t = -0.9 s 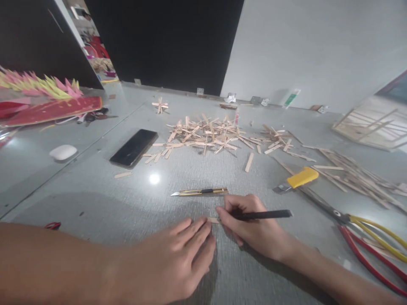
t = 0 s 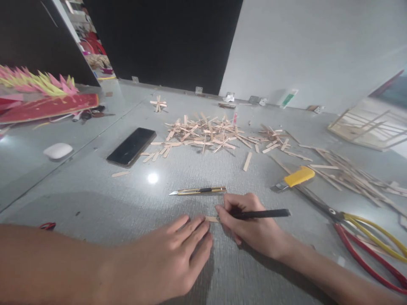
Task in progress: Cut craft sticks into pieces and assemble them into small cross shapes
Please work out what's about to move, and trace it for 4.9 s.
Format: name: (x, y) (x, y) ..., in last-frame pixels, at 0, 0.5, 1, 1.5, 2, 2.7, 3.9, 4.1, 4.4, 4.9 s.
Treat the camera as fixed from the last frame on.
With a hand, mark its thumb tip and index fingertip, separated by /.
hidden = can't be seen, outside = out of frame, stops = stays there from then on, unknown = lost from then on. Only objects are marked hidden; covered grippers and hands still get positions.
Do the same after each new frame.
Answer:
black pen: (256, 214) (256, 216) (292, 186) (261, 219) (255, 217) (254, 216) (252, 214) (252, 215) (252, 214) (266, 203)
left hand: (198, 260)/(210, 238) (201, 275)/(208, 241) (197, 270)/(208, 241) (198, 262)/(212, 237) (198, 262)/(212, 236) (197, 265)/(211, 237) (196, 259)/(211, 235) (195, 261)/(211, 235) (194, 261)/(210, 235) (194, 240)/(211, 232)
right hand: (216, 209)/(234, 224) (216, 209)/(237, 226) (242, 172)/(257, 199) (216, 209)/(236, 228) (213, 212)/(233, 226) (212, 208)/(231, 225) (215, 211)/(234, 225) (215, 211)/(234, 226) (216, 210)/(235, 224) (221, 197)/(238, 215)

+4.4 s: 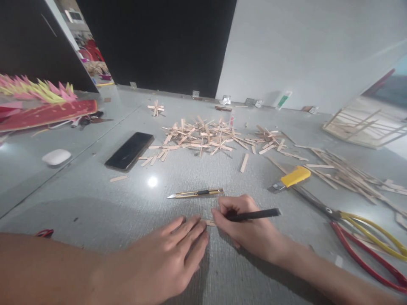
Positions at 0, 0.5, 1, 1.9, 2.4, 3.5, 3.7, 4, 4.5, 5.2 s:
black pen: (249, 215) (262, 204) (271, 196) (249, 221) stops
left hand: (192, 264)/(208, 237) (192, 243)/(209, 235) (191, 220)/(189, 231) (188, 232)/(205, 236) (198, 271)/(202, 248) (199, 267)/(208, 243) (201, 266)/(207, 240) (204, 265)/(208, 240) (203, 268)/(208, 240) (200, 265)/(208, 240)
right hand: (213, 212)/(232, 225) (218, 199)/(235, 216) (227, 181)/(242, 202) (212, 211)/(231, 231) (211, 211)/(230, 229) (210, 215)/(231, 232) (209, 215)/(230, 232) (209, 216)/(230, 233) (211, 210)/(229, 230) (213, 210)/(230, 230)

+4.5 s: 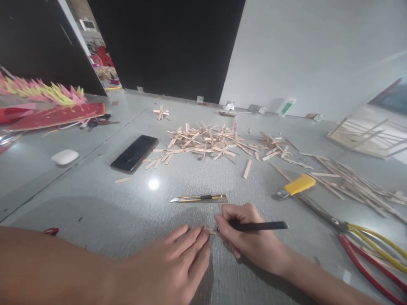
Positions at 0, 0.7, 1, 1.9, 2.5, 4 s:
left hand: (205, 275)/(210, 247) (202, 272)/(210, 247) (200, 270)/(210, 247) (201, 271)/(211, 247) (197, 270)/(209, 246) (197, 273)/(211, 246)
right hand: (214, 216)/(232, 237) (216, 215)/(233, 237) (214, 217)/(235, 237) (215, 218)/(236, 236) (219, 219)/(239, 236) (223, 223)/(240, 238)

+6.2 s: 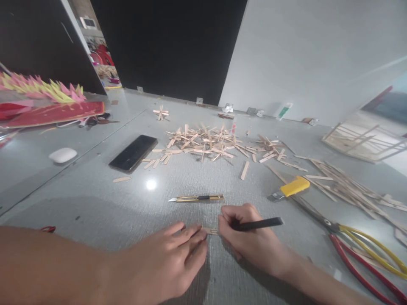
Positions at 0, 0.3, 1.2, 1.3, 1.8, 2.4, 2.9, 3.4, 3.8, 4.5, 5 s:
black pen: (252, 225) (253, 225) (254, 224) (253, 224) (258, 230) (257, 231) (263, 218) (263, 210) (266, 211) (265, 208) (263, 212)
wooden craft stick: (210, 231) (210, 231) (211, 231) (209, 228) (213, 233) (215, 232) (215, 226) (218, 236) (217, 237) (218, 218) (213, 190)
left hand: (190, 269)/(207, 245) (195, 264)/(207, 244) (199, 278)/(212, 245) (203, 280)/(216, 246) (208, 287)/(222, 253) (205, 287)/(223, 257) (202, 267)/(223, 244) (197, 210)/(206, 216) (194, 209)/(215, 213) (203, 211)/(202, 215) (200, 190)/(198, 196)
right hand: (219, 222)/(236, 236) (219, 222)/(235, 239) (215, 222)/(235, 240) (215, 222)/(231, 242) (215, 220)/(236, 242) (217, 220)/(235, 241) (221, 211)/(239, 232) (229, 199)/(240, 220) (230, 200)/(242, 219) (234, 199)/(243, 217) (231, 202)/(242, 221)

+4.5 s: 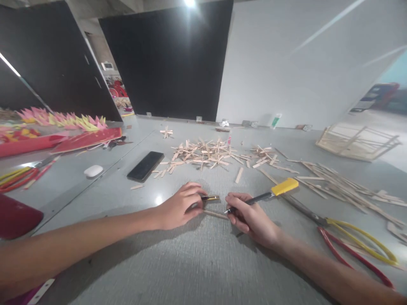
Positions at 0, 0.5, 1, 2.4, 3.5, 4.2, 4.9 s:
black pen: (249, 202) (248, 205) (249, 201) (249, 246) (255, 227) stops
wooden craft stick: (215, 214) (209, 191) (201, 186) (194, 176) stops
wooden craft stick: (239, 175) (239, 175) (239, 175) (220, 239) (218, 240) stops
left hand: (202, 210)/(202, 212) (199, 191)/(197, 197) (193, 184)/(191, 190) (207, 233)/(210, 234) (211, 243)/(202, 245) (213, 254)/(212, 251) (213, 253)/(212, 253)
right hand: (224, 196)/(234, 211) (222, 199)/(233, 215) (234, 184)/(239, 196) (229, 237)/(235, 250) (220, 221)/(239, 240) stops

